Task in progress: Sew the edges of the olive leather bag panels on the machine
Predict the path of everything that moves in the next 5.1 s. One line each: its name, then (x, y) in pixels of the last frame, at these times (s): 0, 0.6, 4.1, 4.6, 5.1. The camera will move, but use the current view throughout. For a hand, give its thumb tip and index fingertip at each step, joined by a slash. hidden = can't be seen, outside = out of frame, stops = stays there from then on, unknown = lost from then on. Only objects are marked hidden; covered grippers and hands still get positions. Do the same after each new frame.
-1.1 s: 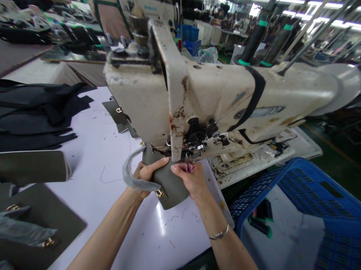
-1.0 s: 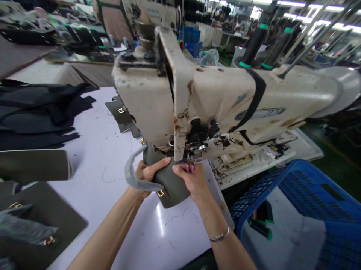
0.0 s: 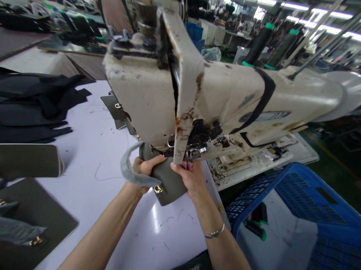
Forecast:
olive leather panel with wrapped handle: (162, 174) (161, 175) (151, 155) (149, 155) (131, 150)
pink thread snips: (188, 165) (186, 171) (180, 174) (178, 173) (182, 170)
right hand: (171, 165)/(179, 172) (174, 168)/(169, 162) (166, 163)/(170, 180) (166, 158)/(165, 171) (168, 159)/(169, 172)

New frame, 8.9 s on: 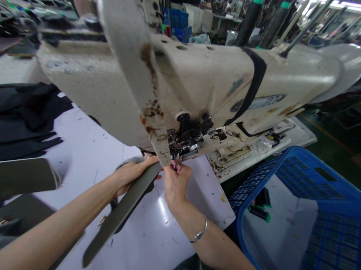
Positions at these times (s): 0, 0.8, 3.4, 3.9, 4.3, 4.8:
olive leather panel with wrapped handle: (125, 206) (180, 198) (113, 176) (113, 176) (113, 176) hidden
olive leather panel with wrapped handle: hidden hidden hidden (120, 234) (152, 199) (136, 178)
pink thread snips: (177, 165) (187, 160) hidden (168, 196) (178, 190) (189, 183)
right hand: (164, 157)/(162, 169) (169, 159)/(169, 166) unknown

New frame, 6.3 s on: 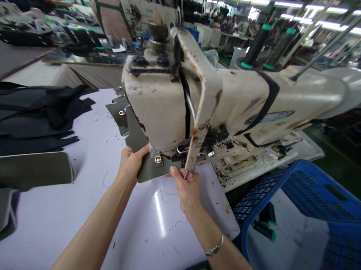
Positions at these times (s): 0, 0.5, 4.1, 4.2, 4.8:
olive leather panel with wrapped handle: hidden hidden (139, 160) (132, 160) (136, 123)
olive leather panel with wrapped handle: (150, 152) (145, 147) (147, 193) stops
pink thread snips: (188, 174) (188, 174) (161, 170) (159, 169) (175, 176)
left hand: (155, 146)/(152, 142) (151, 145)/(147, 142) (132, 149)/(130, 144) (125, 147)/(121, 144) (144, 123)/(143, 110)
right hand: (173, 167)/(170, 179) (172, 162)/(168, 173) (163, 159)/(158, 158) (163, 158)/(156, 160) (161, 177)/(159, 185)

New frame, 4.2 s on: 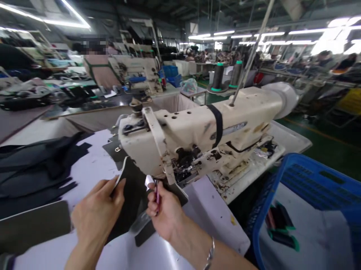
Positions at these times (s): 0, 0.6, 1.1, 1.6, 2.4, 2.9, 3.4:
olive leather panel with wrapped handle: (131, 191) (131, 157) (135, 164) stops
olive leather panel with wrapped handle: (144, 224) (144, 224) (144, 224) (154, 211) stops
pink thread snips: (157, 194) (170, 196) (188, 192) (191, 189) (191, 185) (195, 189) (193, 200)
left hand: (123, 181)/(120, 179) (137, 156)/(136, 144) (189, 218)/(195, 222) (181, 207)/(185, 220) (178, 208)/(181, 217) (180, 206)/(180, 208) (183, 208)/(190, 224)
right hand: (159, 183)/(152, 186) (157, 199)/(157, 208) (177, 193)/(177, 193) (180, 191)/(186, 199) (173, 196)/(183, 199) (184, 192)/(185, 205) (181, 200)/(185, 215)

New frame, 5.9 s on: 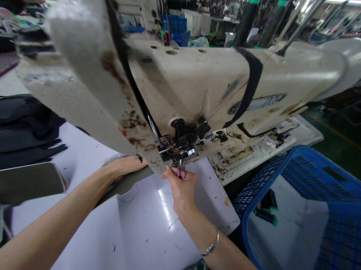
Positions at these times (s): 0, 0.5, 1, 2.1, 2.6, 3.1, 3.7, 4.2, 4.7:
olive leather panel with wrapped handle: (129, 177) (126, 181) (128, 208) (181, 198) (180, 200) (178, 202) (179, 209) (175, 197) (169, 188)
pink thread snips: (181, 171) (177, 169) (177, 168) (189, 166) (191, 170) (192, 174) (199, 173) (192, 165) (190, 161)
right hand: (164, 165)/(163, 175) (162, 163)/(163, 175) (164, 163)/(164, 175) (169, 175)/(173, 179) unknown

